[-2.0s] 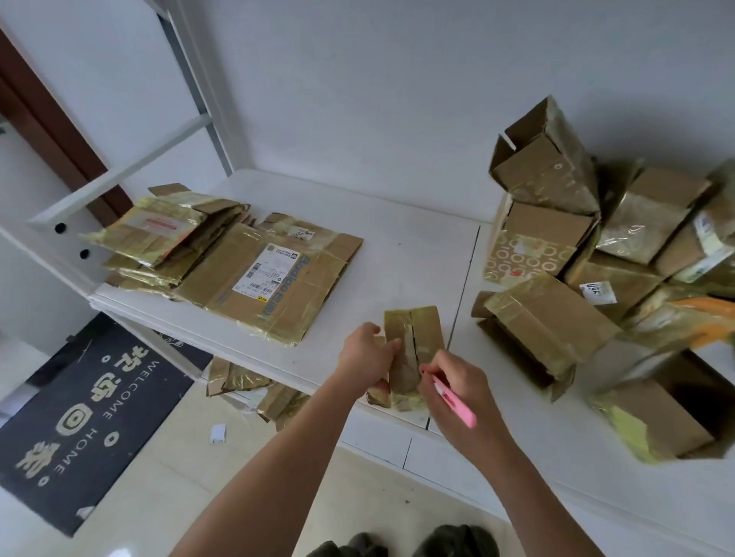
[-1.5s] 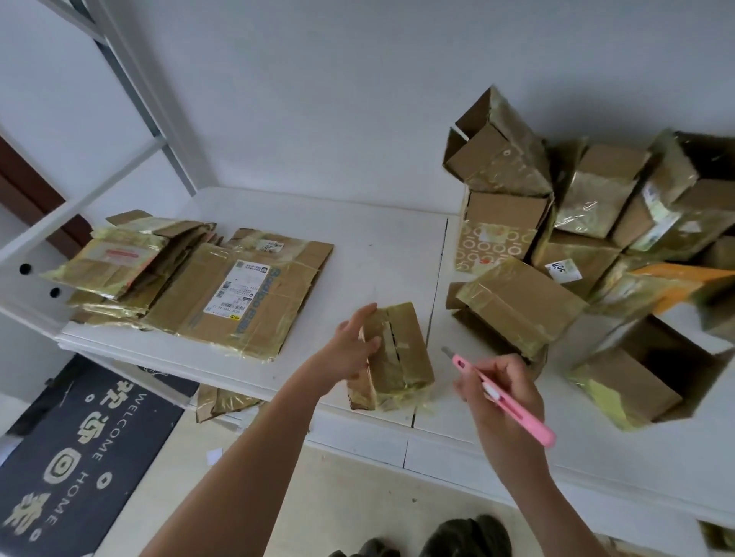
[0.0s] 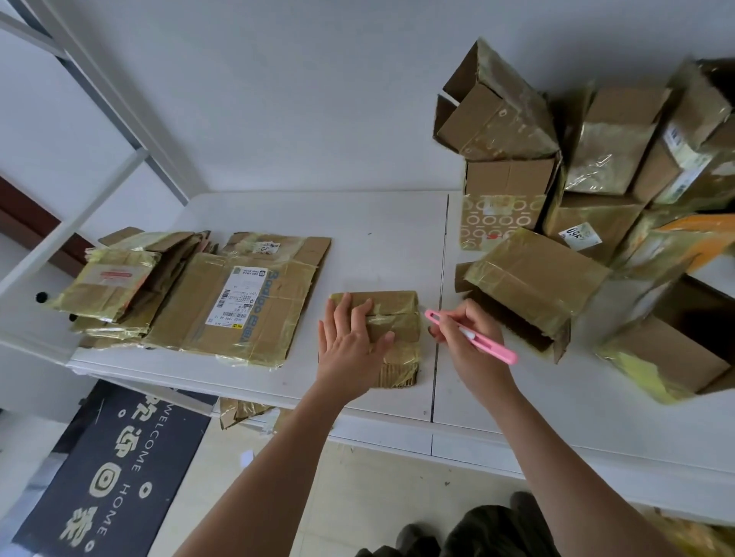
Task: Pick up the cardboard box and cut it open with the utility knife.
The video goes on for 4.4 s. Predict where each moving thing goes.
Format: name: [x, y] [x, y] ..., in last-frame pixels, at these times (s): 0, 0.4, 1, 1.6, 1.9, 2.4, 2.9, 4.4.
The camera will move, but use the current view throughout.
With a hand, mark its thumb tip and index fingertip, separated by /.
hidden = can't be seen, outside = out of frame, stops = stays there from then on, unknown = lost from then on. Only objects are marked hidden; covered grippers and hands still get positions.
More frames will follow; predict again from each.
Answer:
pink utility knife: [471, 336] [471, 370] [457, 307] [470, 312] [448, 301] [451, 348] [444, 328] [473, 374]
small taped cardboard box: [379, 338] [378, 339] [385, 336] [392, 324] [381, 327] [371, 341] [372, 341] [358, 342]
left hand: [389, 328]/[364, 297] [388, 327]/[366, 295] [384, 332]/[382, 296] [415, 347]/[405, 323] [402, 358]/[382, 340] [386, 355]/[371, 302] [387, 352]/[373, 301] [351, 313]/[335, 294]
right hand: [441, 317]/[446, 329] [439, 344]/[446, 356] [431, 287]/[434, 295] [446, 287]/[446, 290] [426, 283]/[429, 286] [421, 323]/[424, 329] [414, 310]/[417, 319] [468, 366]/[460, 339]

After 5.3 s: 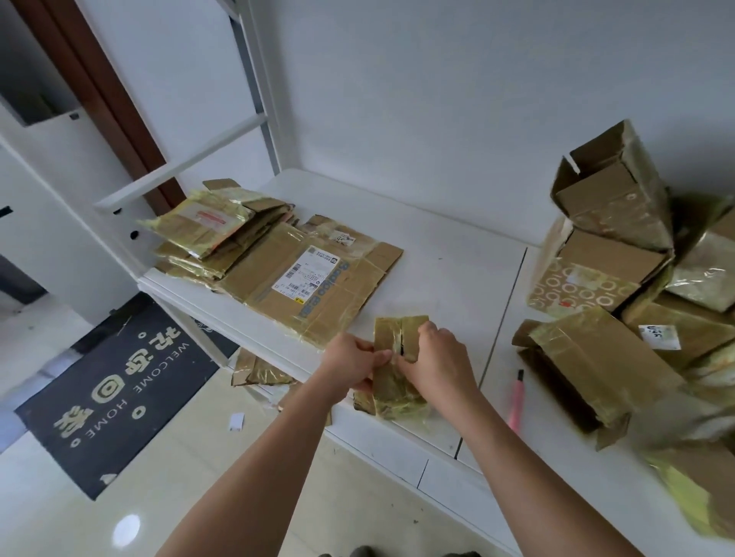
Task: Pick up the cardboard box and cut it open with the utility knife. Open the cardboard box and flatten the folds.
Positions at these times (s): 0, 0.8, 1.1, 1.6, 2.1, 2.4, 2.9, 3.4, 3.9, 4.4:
small taped cardboard box: [397, 366] [411, 354] [425, 358] [418, 365] [431, 362] [426, 364] [436, 374] [415, 361] [405, 372] [401, 373]
left hand: [390, 353]/[385, 364] [395, 344]/[396, 343] [411, 342]/[413, 338] [385, 338]/[393, 337] [421, 344]/[412, 326] [410, 328]/[410, 321] [421, 323]/[405, 336] [401, 345]/[370, 305] [356, 372]/[353, 381] [370, 384]/[348, 366]
right hand: [391, 348]/[422, 334] [411, 341]/[441, 300] [433, 335]/[462, 321] [452, 361]/[454, 327] [461, 358]/[456, 329] [459, 359]/[455, 326] [443, 361]/[466, 326] [465, 337]/[468, 363] [455, 413]/[425, 391] [415, 387]/[420, 358]

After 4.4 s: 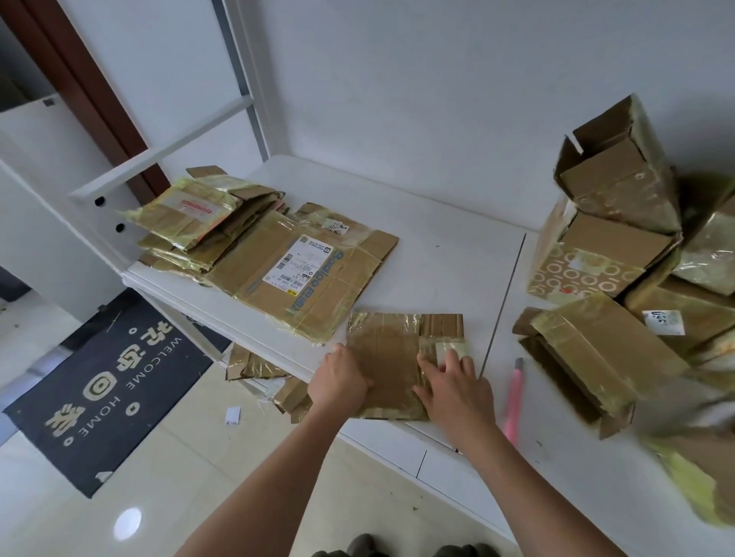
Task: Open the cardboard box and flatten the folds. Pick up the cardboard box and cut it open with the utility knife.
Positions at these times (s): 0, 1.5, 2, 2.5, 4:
small taped cardboard box: [400, 365] [162, 179] [189, 206] [191, 207] [197, 205]
taped cardboard box with white label: [599, 359] hidden hidden hidden [601, 344]
left hand: [368, 378]/[344, 360] [128, 194]/[114, 176] [157, 223]/[152, 210] [159, 229]/[149, 200] [462, 341]/[467, 310]
right hand: [413, 379]/[419, 349] [201, 207]/[221, 180] [209, 225]/[222, 213] [216, 227]/[226, 214] [531, 370]/[534, 366]

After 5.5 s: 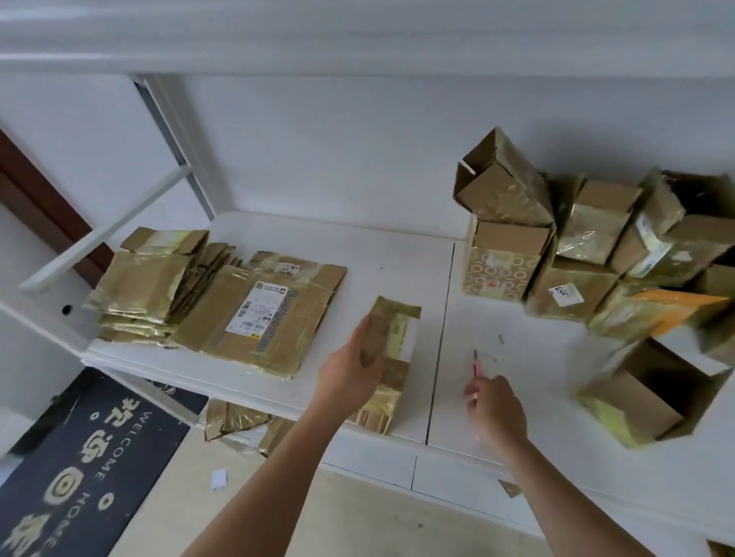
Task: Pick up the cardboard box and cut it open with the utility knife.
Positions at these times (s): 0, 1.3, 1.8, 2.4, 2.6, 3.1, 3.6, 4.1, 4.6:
pink utility knife: [477, 370] [511, 339] [504, 340] [555, 393] [571, 412] [657, 406] [615, 400] [614, 408] [635, 399]
taped cardboard box with white label: [385, 362] [474, 380] [476, 380] [478, 378] [485, 380] [506, 373] [504, 373] [503, 371] [510, 371]
left hand: [382, 351]/[366, 312] [479, 379]/[457, 336] [474, 381]/[459, 339] [478, 384]/[460, 337] [480, 388]/[465, 342] [516, 377]/[481, 320] [521, 375]/[495, 325] [521, 372]/[494, 324] [526, 370]/[498, 328]
right hand: [479, 397]/[469, 395] [478, 327]/[483, 330] [476, 327]/[482, 334] [511, 380]/[525, 391] [525, 393]/[539, 403] [610, 380]/[608, 389] [581, 369]/[570, 369] [572, 376]/[568, 377] [595, 364]/[587, 363]

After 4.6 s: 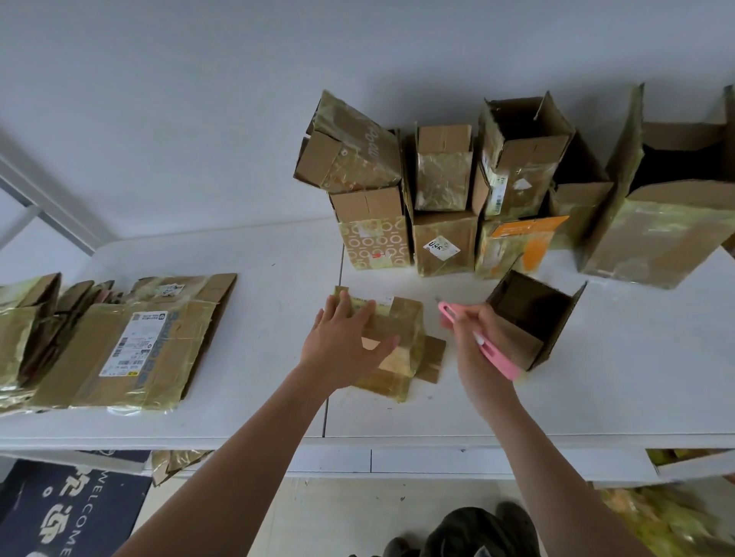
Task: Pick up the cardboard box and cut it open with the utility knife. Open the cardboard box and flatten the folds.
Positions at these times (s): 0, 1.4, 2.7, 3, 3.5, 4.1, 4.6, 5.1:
pink utility knife: [480, 341] [350, 318] [385, 353] [388, 373] [260, 378] stops
taped cardboard box with white label: [387, 341] [321, 345] [301, 355] [281, 373] [275, 379] stops
left hand: [396, 337]/[373, 300] [330, 358]/[325, 332] [316, 328]/[294, 319] [271, 334]/[270, 330] [251, 346]/[254, 368] [253, 355]/[248, 376] [253, 353]/[242, 376] [253, 359]/[233, 380]
right hand: [453, 313]/[446, 315] [372, 312]/[362, 314] [405, 336]/[401, 330] [420, 369]/[406, 333] [269, 351]/[271, 318] [258, 361]/[276, 322] [267, 356]/[285, 344] [283, 339]/[283, 315]

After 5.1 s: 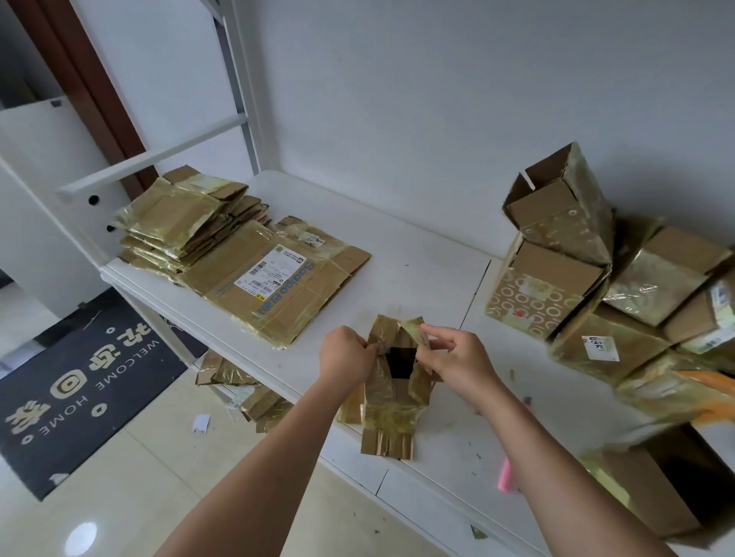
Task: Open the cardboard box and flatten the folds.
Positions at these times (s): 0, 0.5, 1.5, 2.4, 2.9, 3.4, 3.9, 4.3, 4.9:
pink utility knife: [508, 471] [508, 471] [508, 471] [508, 471] [542, 460] [604, 401] [581, 390] [579, 399] [592, 412]
taped cardboard box with white label: [393, 384] [406, 370] [403, 361] [392, 373] [398, 337] [405, 354] stops
left hand: [373, 350]/[358, 362] [382, 338]/[372, 364] [400, 335]/[402, 312] [409, 396]/[419, 308] [394, 348]/[414, 312] [423, 368]/[425, 342] [421, 374]/[432, 344] stops
right hand: [415, 351]/[418, 325] [406, 327]/[438, 302] [419, 343]/[430, 313] [458, 365]/[451, 361] [515, 429]/[510, 413] [490, 367]/[488, 365] [463, 361]/[460, 362] [464, 365]/[464, 371] [468, 377]/[473, 387]

